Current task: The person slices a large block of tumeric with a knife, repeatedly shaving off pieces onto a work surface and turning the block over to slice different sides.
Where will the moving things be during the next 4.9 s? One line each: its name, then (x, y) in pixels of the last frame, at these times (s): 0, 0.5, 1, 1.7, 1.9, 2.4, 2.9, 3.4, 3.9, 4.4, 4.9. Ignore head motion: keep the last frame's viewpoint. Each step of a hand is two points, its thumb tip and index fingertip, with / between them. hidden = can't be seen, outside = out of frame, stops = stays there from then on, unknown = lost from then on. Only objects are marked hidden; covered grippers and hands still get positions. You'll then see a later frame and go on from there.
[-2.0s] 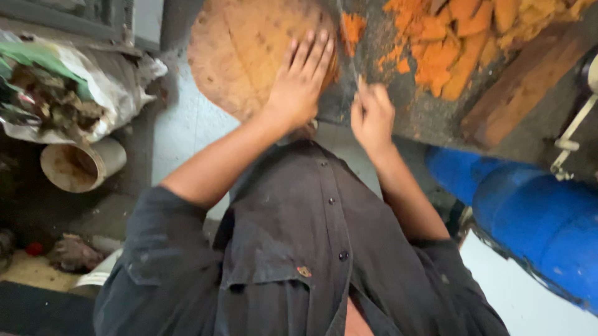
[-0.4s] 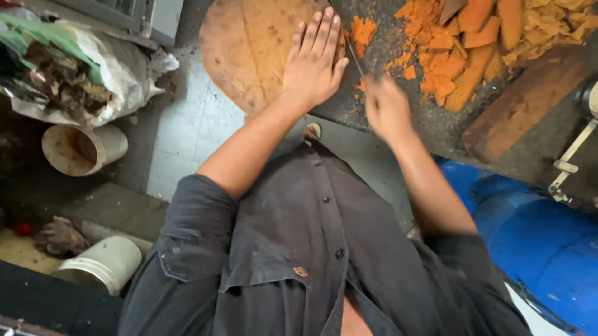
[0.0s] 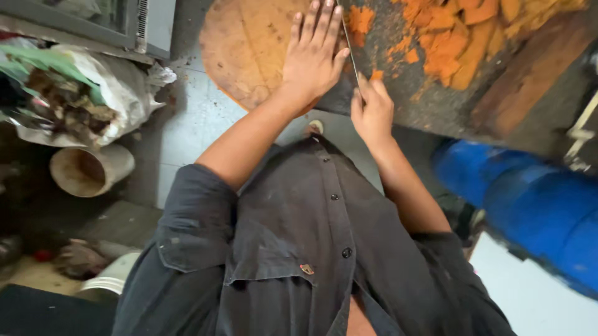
large round orange block (turmeric): (271, 47) hidden hidden (316, 61) (324, 59) (321, 54) (328, 54) (335, 53) (328, 38) (318, 41) (322, 37)
long steel knife: (350, 51) (334, 106) (346, 110) (426, 87) (422, 77) (416, 81) (445, 35) outside stops
right hand: (362, 101)/(362, 83) (344, 131)/(345, 127) (344, 142)/(345, 131) (406, 128)/(410, 114) (401, 121)/(403, 110) (399, 109)/(395, 102) (438, 45)/(439, 34) (387, 53)/(396, 24) (378, 18)/outside outside outside

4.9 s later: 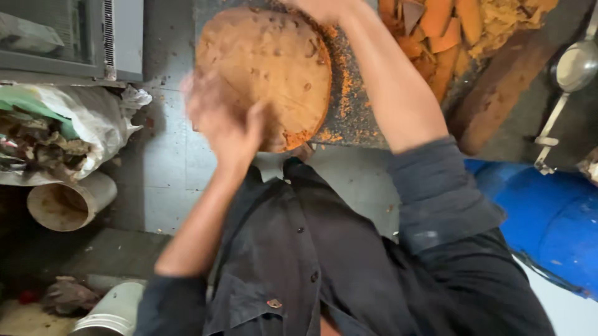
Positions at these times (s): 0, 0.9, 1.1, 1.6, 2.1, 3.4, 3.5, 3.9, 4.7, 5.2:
large round orange block (turmeric): (263, 79) (264, 84) (270, 82) (267, 87) (266, 89) hidden hidden (265, 109) (261, 102) (262, 109)
long steel knife: (378, 49) (378, 49) (378, 49) (378, 49) (378, 49) hidden hidden (386, 91) (334, 126) (347, 146)
left hand: (260, 105)/(215, 78) (306, 108)/(302, 68) (280, 108)/(271, 75) (319, 107)/(316, 61) (313, 107)/(311, 65) unknown
right hand: (307, 18)/outside (317, 55)/(324, 29) unknown

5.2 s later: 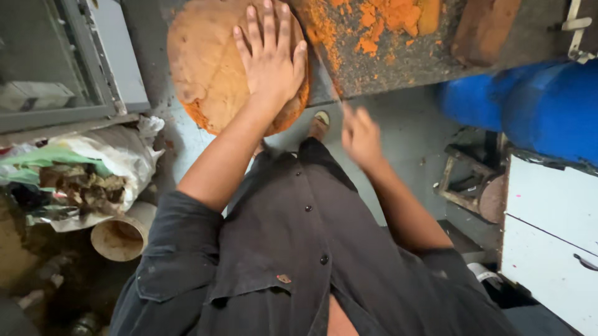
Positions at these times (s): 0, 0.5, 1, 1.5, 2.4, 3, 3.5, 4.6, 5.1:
large round orange block (turmeric): (239, 67) (242, 68) (245, 65) (243, 62) (244, 58) (244, 68) (269, 49) (276, 10) (205, 79)
long steel knife: (327, 75) (299, 26) (309, 16) (301, 5) (322, 51) (296, 68) outside stops
left hand: (301, 45)/(284, 6) (301, 44)/(279, 7) (303, 38)/(278, 1) (302, 34)/outside (307, 30)/outside (299, 45)/(283, 3) (316, 51)/(301, 9) (262, 53)/(222, 53) (233, 75)/(207, 48)
right hand: (343, 119)/(338, 99) (331, 84)/(325, 62) (357, 80)/(347, 60) (363, 66)/(349, 49) (364, 100)/(356, 80) (342, 107)/(339, 86) (315, 10)/outside outside (241, 16)/(235, 11)

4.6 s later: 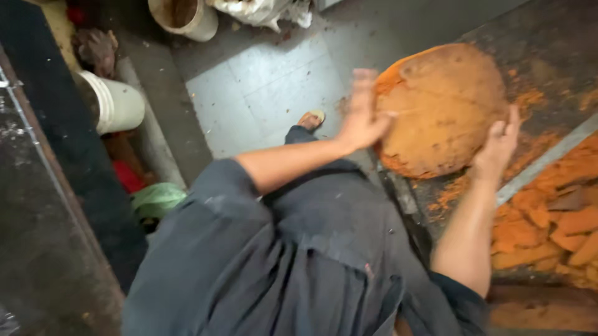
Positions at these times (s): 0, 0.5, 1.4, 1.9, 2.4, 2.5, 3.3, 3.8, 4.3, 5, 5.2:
large round orange block (turmeric): (441, 110) (358, 64) (386, 102) (385, 92) (388, 104) (379, 100) (374, 92) (369, 95) (371, 99) (391, 100) (381, 93)
long steel knife: (556, 154) (556, 154) (556, 154) (556, 154) (556, 154) (556, 154) (556, 154) (556, 154) (512, 161) (465, 169) (462, 157)
left hand: (399, 113)/(389, 77) (372, 95)/(389, 62) (389, 102)/(420, 62) (388, 107)/(423, 71) (379, 88)/(407, 46) (386, 139)/(421, 111) (352, 101)/(367, 65) (373, 128)/(406, 98) (359, 107)/(376, 64) (379, 141)/(413, 107) (386, 147)/(422, 114)
right hand: (499, 119)/(528, 103) (427, 80)/(429, 70) (400, 150)/(436, 145) (451, 106)/(460, 91) (375, 166)/(412, 168) (383, 151)/(420, 154) (437, 106)/(457, 89) (436, 117)/(453, 101) unknown

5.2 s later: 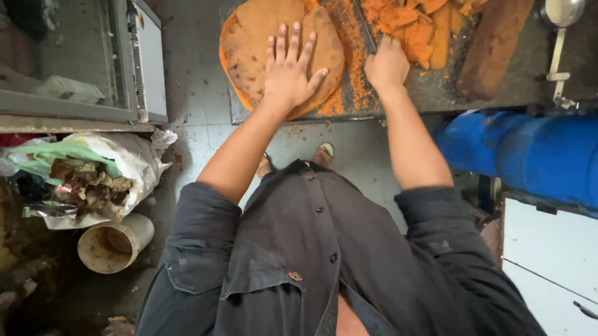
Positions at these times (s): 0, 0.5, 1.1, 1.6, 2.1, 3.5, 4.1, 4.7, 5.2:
large round orange block (turmeric): (281, 56) (275, 63) (275, 62) (274, 60) (277, 63) (293, 54) (296, 53) (294, 42) (295, 44)
long steel knife: (364, 30) (340, 44) (343, 51) (341, 61) (328, 85) (308, 90) (356, 42) (287, 54) (288, 95)
left hand: (325, 70)/(312, 32) (323, 60)/(305, 21) (324, 60)/(306, 21) (323, 59)/(304, 21) (325, 58)/(306, 18) (294, 69)/(266, 36) (261, 57)/(235, 44) (256, 61)/(231, 47) (253, 61)/(230, 49)
right hand: (373, 57)/(384, 42) (346, 74)/(348, 75) (355, 90)/(355, 95) (355, 104)/(357, 111) (331, 95)/(335, 102) (336, 125)/(338, 131) (366, 78)/(374, 82) (316, 110)/(317, 119) (314, 130)/(316, 140)

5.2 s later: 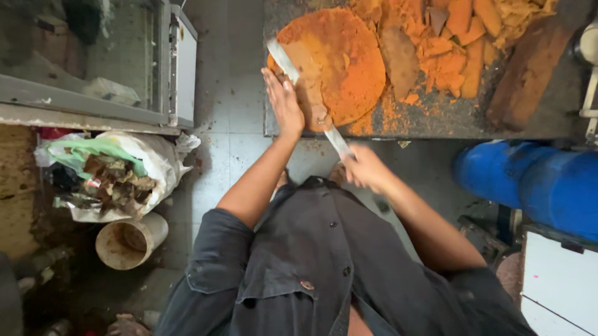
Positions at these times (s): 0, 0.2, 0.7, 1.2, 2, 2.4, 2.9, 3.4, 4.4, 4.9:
long steel knife: (322, 121) (302, 100) (297, 105) (322, 82) (404, 40) (338, 101) (331, 119) (355, 96) (447, 33) (447, 33)
left hand: (286, 82)/(265, 69) (286, 83)/(264, 70) (287, 82)/(264, 68) (280, 79)/(269, 61) (296, 97)/(274, 81) (310, 98)/(290, 72) (298, 93)/(273, 71) (261, 83)/(246, 69) (280, 25)/(277, 28) (266, 66)/(266, 61)
right hand: (338, 150)/(339, 159) (326, 144)/(329, 152) (314, 144)/(317, 149) (342, 127)/(342, 130) (394, 56)/(392, 56) (357, 145)/(359, 156) (345, 153)/(349, 164) (356, 152)/(356, 162) (332, 115)/(329, 80) (311, 85)/(313, 49)

